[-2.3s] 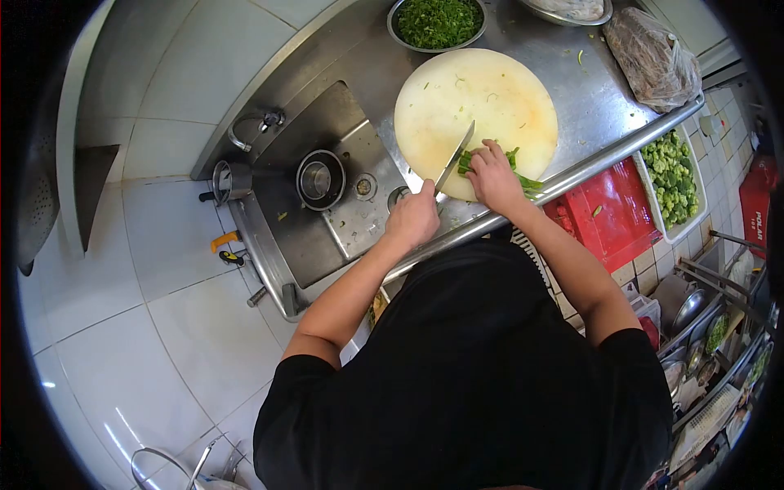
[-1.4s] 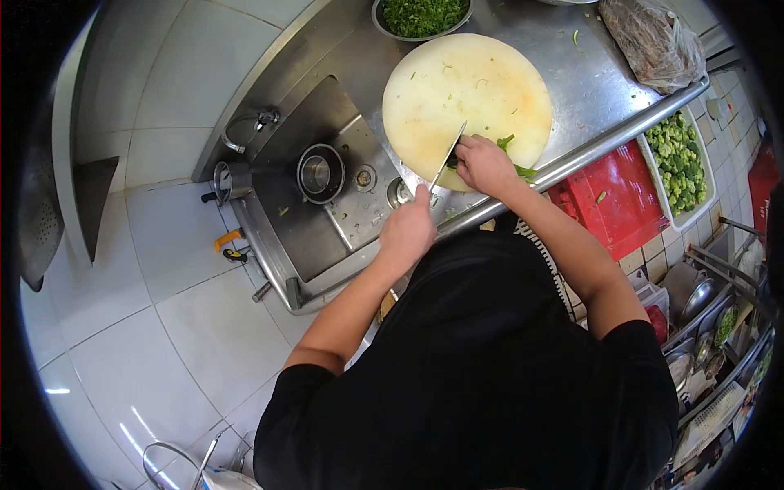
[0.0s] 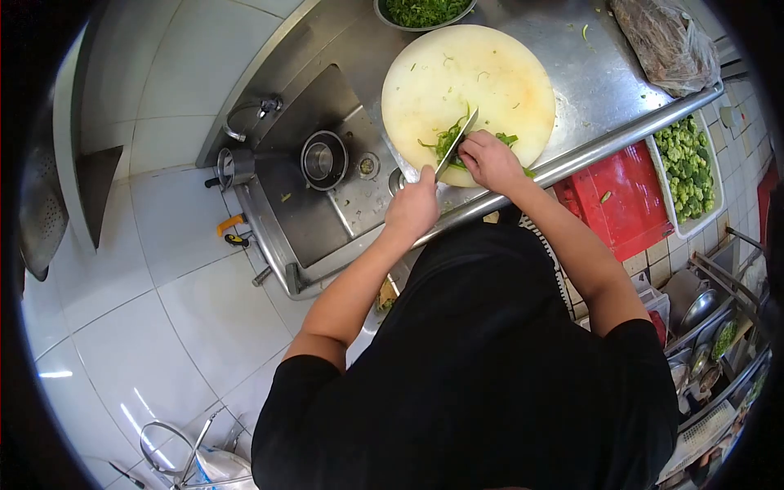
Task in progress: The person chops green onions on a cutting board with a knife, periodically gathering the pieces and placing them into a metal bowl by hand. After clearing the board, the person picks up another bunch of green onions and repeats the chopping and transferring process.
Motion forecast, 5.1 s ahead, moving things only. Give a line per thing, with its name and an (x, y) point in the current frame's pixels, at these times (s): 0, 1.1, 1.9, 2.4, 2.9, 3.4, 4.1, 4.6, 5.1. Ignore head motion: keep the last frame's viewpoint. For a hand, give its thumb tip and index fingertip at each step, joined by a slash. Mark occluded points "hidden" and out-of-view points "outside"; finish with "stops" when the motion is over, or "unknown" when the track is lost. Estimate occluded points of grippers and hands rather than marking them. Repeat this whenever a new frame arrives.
steel cleaver knife: (454, 146) (427, 119) (442, 143) (450, 143) (451, 131) stops
left hand: (432, 188)/(423, 181) (415, 160)/(408, 156) (429, 185)/(421, 180) (435, 183)/(429, 178) (433, 180)/(429, 167) (434, 179)/(430, 168) (437, 171)/(431, 163) (435, 170)/(429, 158) (432, 175)/(427, 158)
right hand: (466, 157)/(466, 153) (473, 112)/(472, 108) (469, 163)/(476, 135) (469, 172)/(477, 134) (466, 155)/(477, 125) (471, 144)/(475, 128) (468, 140)/(470, 130) (464, 157)/(471, 147) (467, 140)/(475, 138)

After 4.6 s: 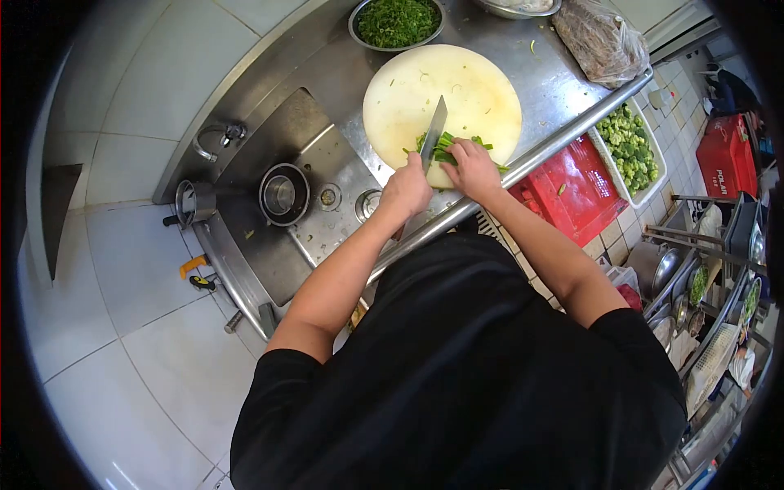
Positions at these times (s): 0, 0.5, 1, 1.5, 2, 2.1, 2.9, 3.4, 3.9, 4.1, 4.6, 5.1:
steel cleaver knife: (432, 134) (432, 137) (433, 135) (434, 135) (436, 132) (438, 140) (443, 142) (446, 144) (445, 154) (448, 150) (456, 152) (438, 149)
left hand: (424, 175)/(415, 165) (421, 180)/(412, 166) (423, 175)/(414, 168) (424, 176)/(415, 167) (417, 179)/(413, 166) (417, 185)/(414, 173) (421, 189)/(416, 180) (428, 186)/(418, 178) (432, 196)/(423, 190) (434, 187)/(424, 179) (439, 195)/(431, 186) (425, 181)/(414, 175)
right hand: (448, 161)/(453, 151) (448, 146)/(454, 144) (443, 155)/(449, 151) (446, 160)/(450, 157) (449, 152)/(450, 149) (447, 153)/(448, 148) (448, 158)/(449, 152) (451, 165)/(452, 158) (453, 163)/(455, 157) (458, 163)/(458, 157) (460, 163)/(461, 158) (463, 172)/(463, 161)

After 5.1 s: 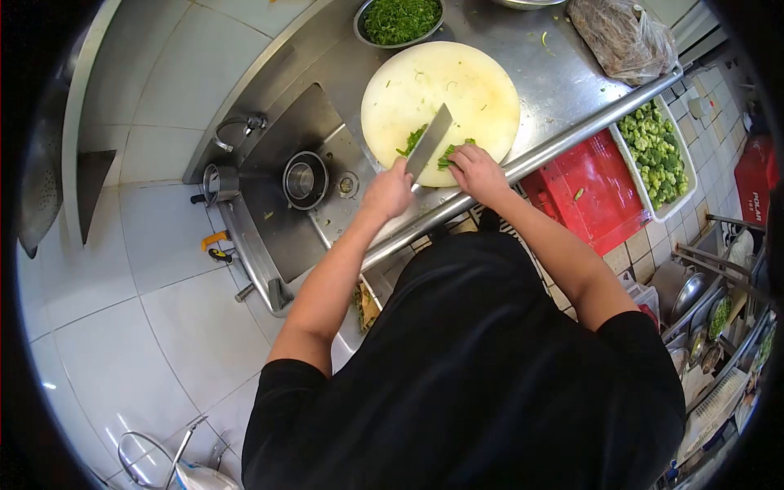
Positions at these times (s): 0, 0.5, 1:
bunch of green onions: (441, 152) (429, 142) (427, 144)

